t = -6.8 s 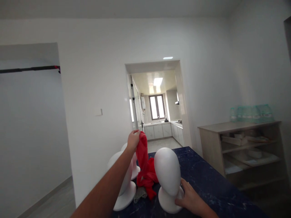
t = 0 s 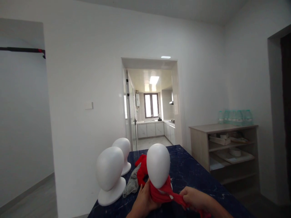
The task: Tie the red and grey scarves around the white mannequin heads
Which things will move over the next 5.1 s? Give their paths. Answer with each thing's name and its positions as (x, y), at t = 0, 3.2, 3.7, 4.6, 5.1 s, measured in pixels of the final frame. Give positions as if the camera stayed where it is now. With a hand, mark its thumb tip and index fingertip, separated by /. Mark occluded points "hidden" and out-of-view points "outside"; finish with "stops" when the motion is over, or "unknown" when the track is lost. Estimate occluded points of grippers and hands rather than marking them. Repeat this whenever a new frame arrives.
white mannequin head: (158, 169) hidden (177, 144) stops
light red scarf: (163, 193) hidden (179, 158) (200, 169) (200, 169)
deep red scarf: (142, 169) (142, 169) (144, 166) (127, 180) (111, 193)
left hand: (160, 205)/(156, 178) (165, 197)/(163, 181) (153, 188)/(153, 175) unknown

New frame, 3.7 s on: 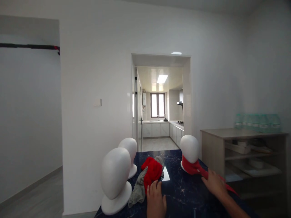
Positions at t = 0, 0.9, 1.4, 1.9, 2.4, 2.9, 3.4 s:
deep red scarf: (152, 171) (135, 188) (117, 205) outside (182, 164) outside (206, 200)
right hand: (202, 177)/(205, 170) (175, 202)/(170, 188) outside (190, 168)/(195, 170) (213, 156)/(223, 163) (196, 153)/(195, 157) (190, 182)/(189, 188)

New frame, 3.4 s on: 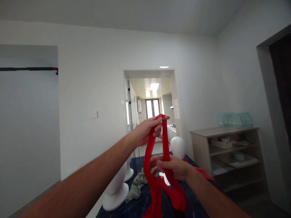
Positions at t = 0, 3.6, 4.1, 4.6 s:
white mannequin head: (115, 183) (162, 175) (160, 174) (162, 173)
deep red scarf: (158, 167) (210, 197) (196, 204) (196, 207)
left hand: (162, 119)/(168, 119) (168, 189)/(159, 179) (167, 191)/(163, 184) (175, 211)/(175, 203)
right hand: (159, 164)/(161, 170) (205, 172)/(202, 178) (181, 181)/(175, 191) (173, 204)/(176, 213)

